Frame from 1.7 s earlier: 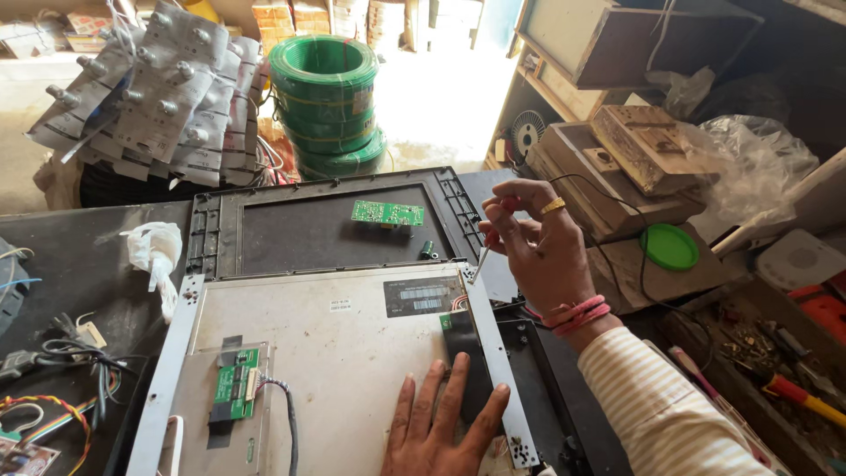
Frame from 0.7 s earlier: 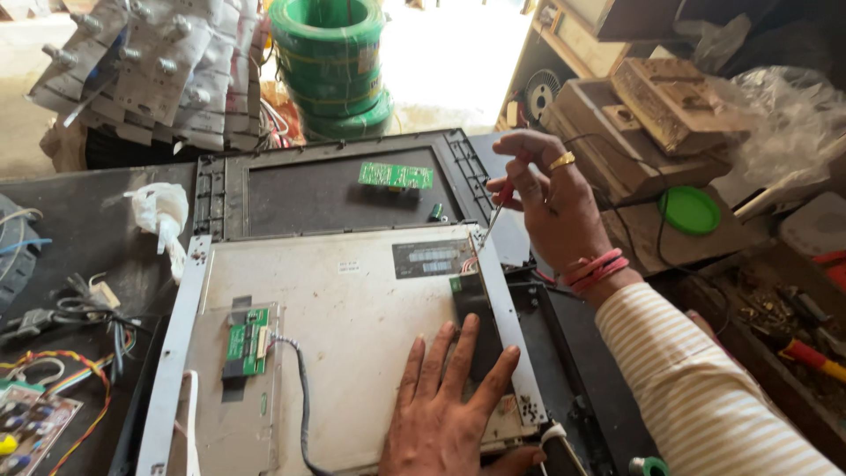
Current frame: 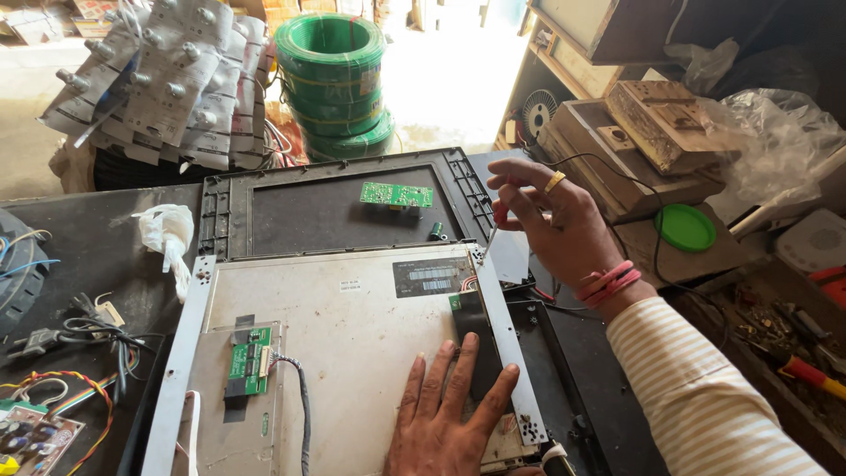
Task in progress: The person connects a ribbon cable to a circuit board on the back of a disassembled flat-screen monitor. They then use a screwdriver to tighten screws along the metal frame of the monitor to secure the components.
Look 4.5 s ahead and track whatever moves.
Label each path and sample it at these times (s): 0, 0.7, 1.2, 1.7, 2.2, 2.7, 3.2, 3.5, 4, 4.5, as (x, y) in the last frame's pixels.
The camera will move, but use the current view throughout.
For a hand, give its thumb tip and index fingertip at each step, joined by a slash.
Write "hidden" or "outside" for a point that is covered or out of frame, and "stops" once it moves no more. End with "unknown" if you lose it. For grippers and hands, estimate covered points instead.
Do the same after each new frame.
left hand: (533, 464)/(513, 370) (530, 455)/(512, 370) outside/(510, 372) (529, 461)/(511, 371) (529, 462)/(511, 373) (527, 455)/(510, 371) (509, 418)/(512, 367) (513, 415)/(511, 368) (534, 475)/(506, 369) (539, 471)/(507, 364)
right hand: (507, 194)/(492, 170) (493, 203)/(486, 178) (502, 195)/(495, 173) (501, 196)/(493, 173) (502, 196)/(496, 173) (501, 200)/(494, 173) (510, 182)/(496, 180) (488, 167)/(483, 173) (487, 180)/(485, 162) (497, 179)/(496, 160)

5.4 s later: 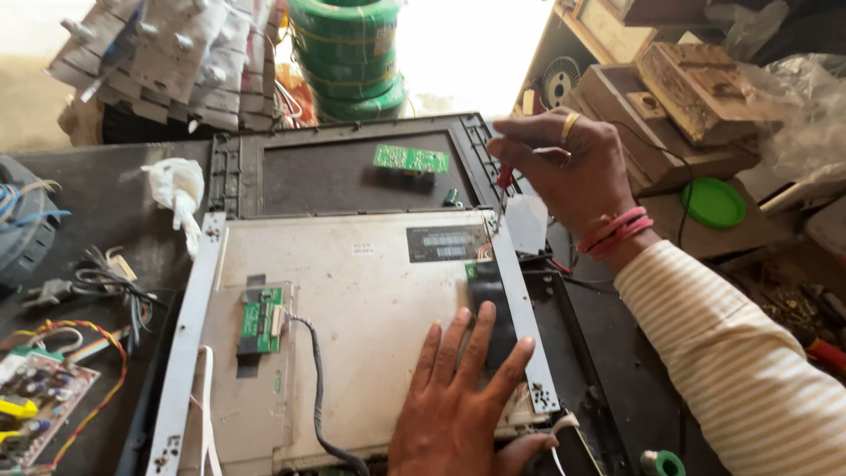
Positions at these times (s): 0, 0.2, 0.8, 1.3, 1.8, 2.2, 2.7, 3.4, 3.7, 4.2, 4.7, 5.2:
red-handled screwdriver: (504, 180) (506, 185) (516, 183) (508, 190) (515, 191) (514, 191) (515, 189) (508, 197) (513, 195) (514, 196) (508, 203) (497, 183)
left hand: (547, 443)/(521, 344) (518, 393)/(524, 342) (522, 397)/(524, 346) (520, 393)/(522, 348) (520, 391)/(524, 347) (520, 390)/(523, 349) (520, 391)/(525, 350) (519, 395)/(525, 350) (521, 396)/(526, 349) (523, 401)/(527, 351) (521, 399)/(525, 350) (545, 437)/(519, 340)
right hand: (499, 152)/(495, 131) (508, 157)/(501, 135) (539, 133)/(516, 134) (526, 136)/(509, 153) (545, 133)/(528, 138) (549, 132)/(534, 146) (552, 131)/(537, 148) (537, 137)/(517, 149) (548, 135)/(532, 145) (551, 137)/(534, 147) (535, 141)/(529, 167) (503, 130)/(488, 143)

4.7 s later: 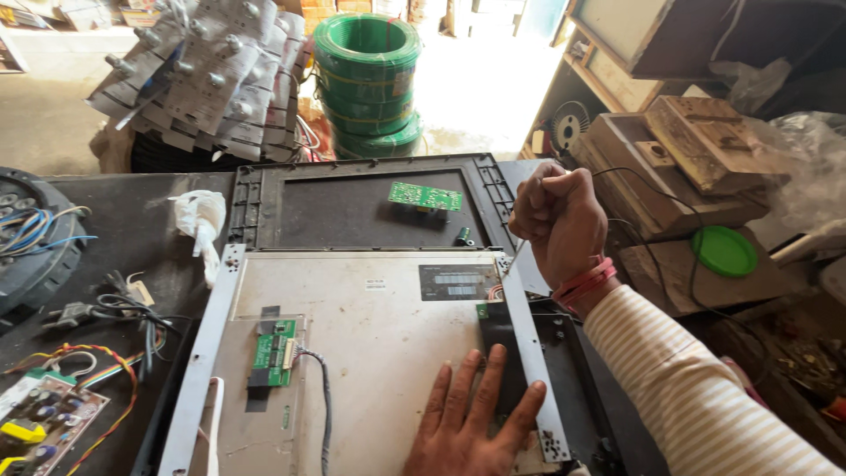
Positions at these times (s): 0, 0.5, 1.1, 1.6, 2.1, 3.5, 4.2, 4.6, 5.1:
red-handled screwdriver: (526, 235) (516, 216) (521, 223) (524, 228) (528, 222) (538, 220) stops
left hand: (534, 433)/(540, 382) (559, 474)/(534, 373) (551, 455)/(538, 376) (533, 428)/(539, 380) (525, 427)/(535, 380) (535, 424)/(540, 380) stops
right hand: (554, 177)/(548, 202) (524, 166)/(508, 178) (536, 162)/(553, 187) (538, 166)/(540, 191) (555, 166)/(539, 173) (577, 172)/(565, 181) (574, 170)/(562, 174) (569, 169)/(559, 173) (579, 172)/(565, 171)

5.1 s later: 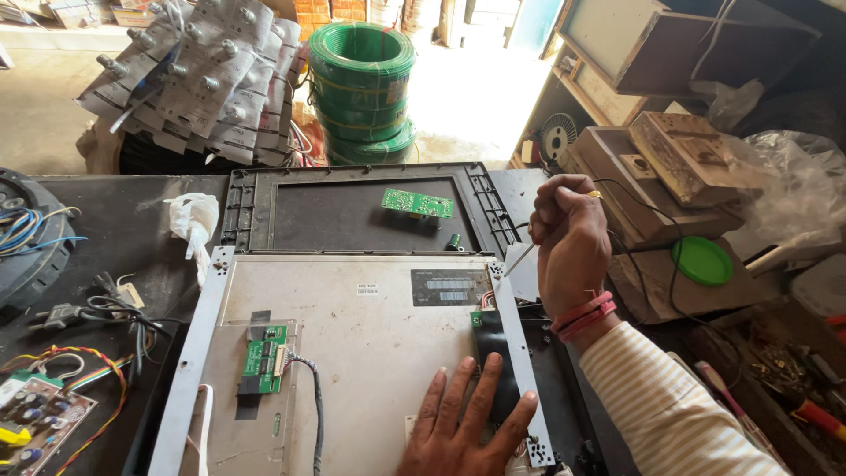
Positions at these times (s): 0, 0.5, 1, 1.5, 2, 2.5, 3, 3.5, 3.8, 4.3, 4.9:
right hand: (568, 193)/(554, 191) (564, 191)/(551, 188) (562, 190)/(548, 190) (554, 185)/(538, 185) (554, 187)/(540, 185) (554, 188)/(542, 187) (541, 185)/(544, 214) (549, 184)/(540, 208) (550, 185)/(540, 202) (558, 184)/(547, 196) (551, 189)/(540, 200)

